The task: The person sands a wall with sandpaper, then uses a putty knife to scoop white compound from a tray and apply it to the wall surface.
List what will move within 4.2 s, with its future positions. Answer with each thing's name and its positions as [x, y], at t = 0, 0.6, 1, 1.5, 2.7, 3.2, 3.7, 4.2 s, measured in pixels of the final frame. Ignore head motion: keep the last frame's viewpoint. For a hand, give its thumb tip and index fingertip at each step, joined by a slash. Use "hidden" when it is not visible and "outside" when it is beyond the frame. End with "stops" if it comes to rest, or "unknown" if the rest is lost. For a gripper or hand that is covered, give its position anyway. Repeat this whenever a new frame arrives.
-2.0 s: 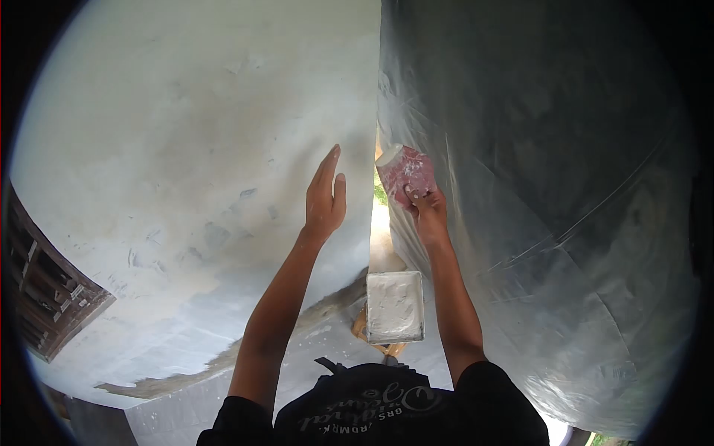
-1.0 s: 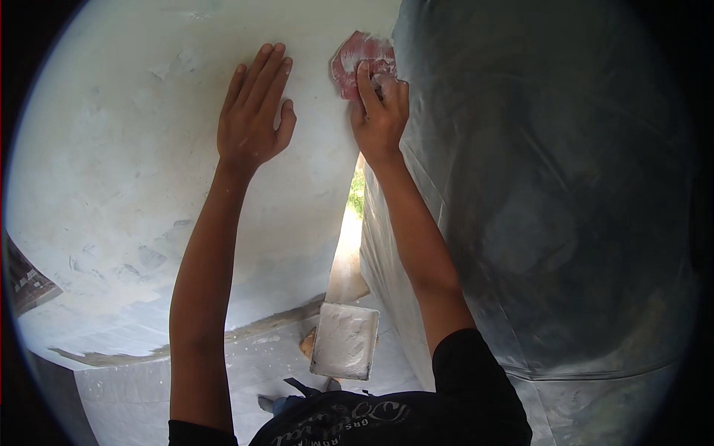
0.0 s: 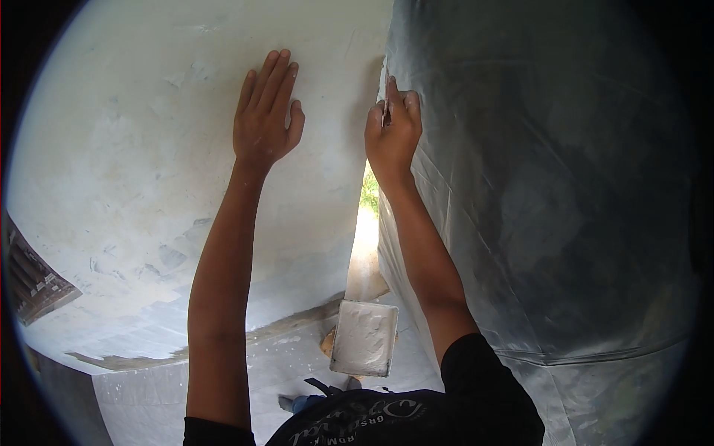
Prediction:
red plastic putty scraper: [384, 87] [368, 121] [396, 98] [357, 80] [368, 70] [363, 68] [411, 52] [374, 143]
right hand: [374, 113]/[389, 81] [365, 141]/[364, 124] [386, 121]/[387, 101] [359, 112]/[356, 78] [366, 100]/[374, 67] [367, 98]/[373, 64] [399, 78]/[404, 49] [374, 159]/[369, 144]

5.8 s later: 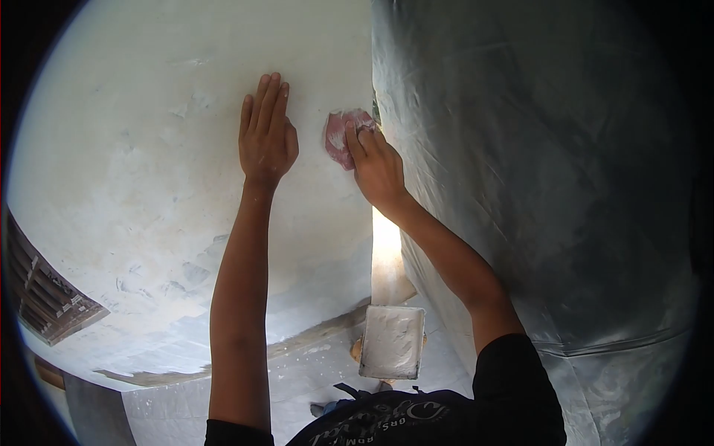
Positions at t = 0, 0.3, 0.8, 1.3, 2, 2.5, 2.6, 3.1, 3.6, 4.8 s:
red plastic putty scraper: [348, 137] [358, 69] [356, 91] [354, 127] [377, 143] [394, 134] [397, 130] [368, 104] [349, 152] [349, 160]
right hand: [360, 151]/[348, 124] [369, 101]/[365, 63] [366, 123]/[361, 84] [370, 151]/[366, 110] [378, 167]/[373, 149] [390, 155]/[384, 143] [390, 153]/[385, 141] [377, 133]/[370, 101] [360, 175]/[347, 150] [356, 185]/[355, 153]

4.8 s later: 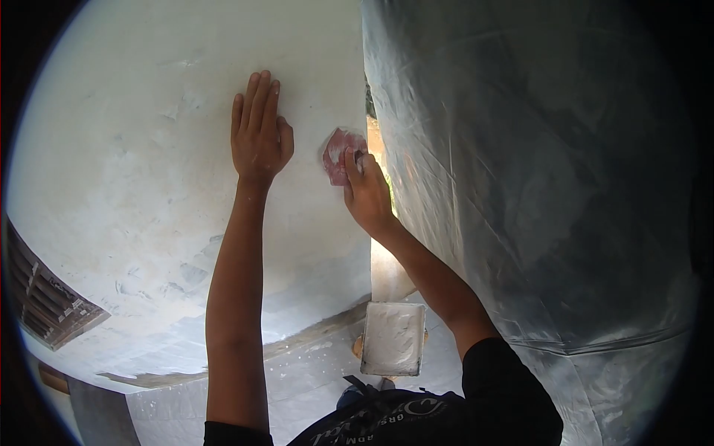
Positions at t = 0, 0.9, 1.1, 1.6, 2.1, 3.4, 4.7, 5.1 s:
red plastic putty scraper: [344, 156] [349, 109] [331, 155] [333, 145] [332, 166] [377, 138] [382, 162] [370, 119]
right hand: [351, 182]/[349, 149] [343, 139]/[357, 110] [333, 179]/[344, 144] [337, 170]/[345, 140] [340, 188]/[345, 157] [372, 163]/[383, 127] [381, 179]/[376, 174] [366, 149]/[376, 119]

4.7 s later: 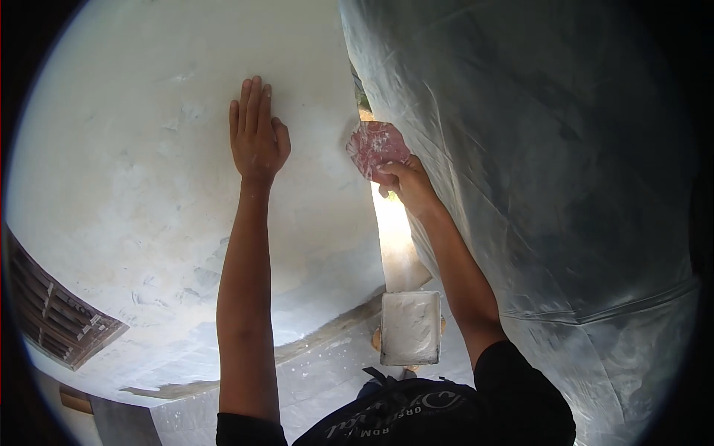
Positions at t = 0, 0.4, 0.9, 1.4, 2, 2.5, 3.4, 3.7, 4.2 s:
red plastic putty scraper: [377, 151] [361, 111] [336, 164] [331, 198] [370, 169] [372, 172] [439, 263] [436, 291] [407, 328]
left hand: [268, 118]/[268, 86] [268, 119]/[267, 86] [269, 118]/[267, 86] [268, 118]/[268, 86] [267, 119]/[266, 86] [274, 133]/[270, 102] [384, 235]/[392, 208] [389, 268]/[397, 247] [381, 302]/[388, 291]
right hand: [378, 167]/[373, 163] [360, 140]/[366, 110] [345, 184]/[349, 150] [342, 217]/[342, 190] [369, 184]/[363, 175] [369, 188]/[363, 182] [434, 277]/[433, 269] [433, 301]/[432, 293] [403, 334]/[402, 335]

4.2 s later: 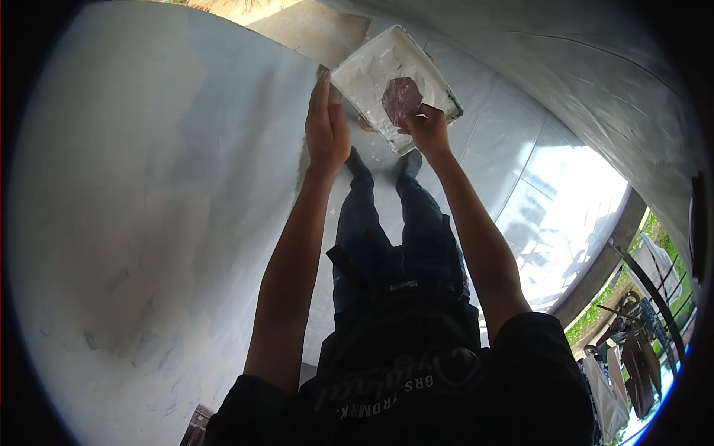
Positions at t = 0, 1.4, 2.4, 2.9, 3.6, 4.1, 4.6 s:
red plastic putty scraper: [402, 101] [372, 133] [385, 146] [395, 143] [371, 100] [360, 93] [379, 107]
left hand: [334, 99]/[330, 73] [325, 108]/[327, 97] [332, 113]/[334, 103] unknown
right hand: [403, 114]/[402, 115] [369, 139]/[366, 136] [394, 156]/[394, 150] [400, 144]/[399, 138] [387, 101]/[394, 104] [383, 95]/[381, 93] [391, 111]/[390, 103]

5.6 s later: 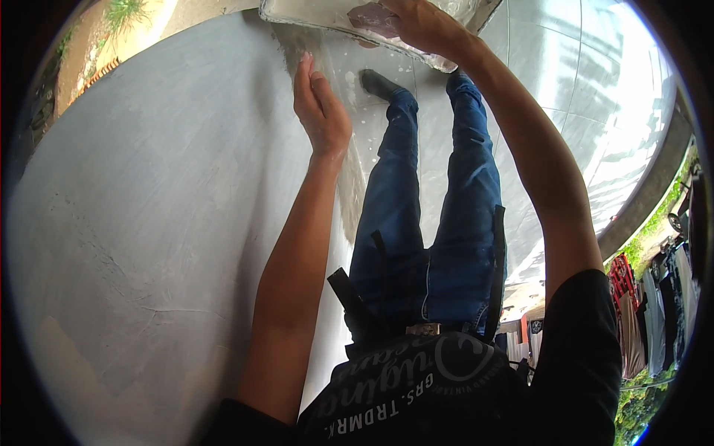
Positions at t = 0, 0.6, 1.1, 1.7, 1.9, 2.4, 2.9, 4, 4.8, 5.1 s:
red plastic putty scraper: [374, 19] outside [456, 10] hidden hidden hidden hidden hidden hidden hidden
right hand: [385, 16]/[380, 8] [430, 7]/outside [496, 35]/outside unknown

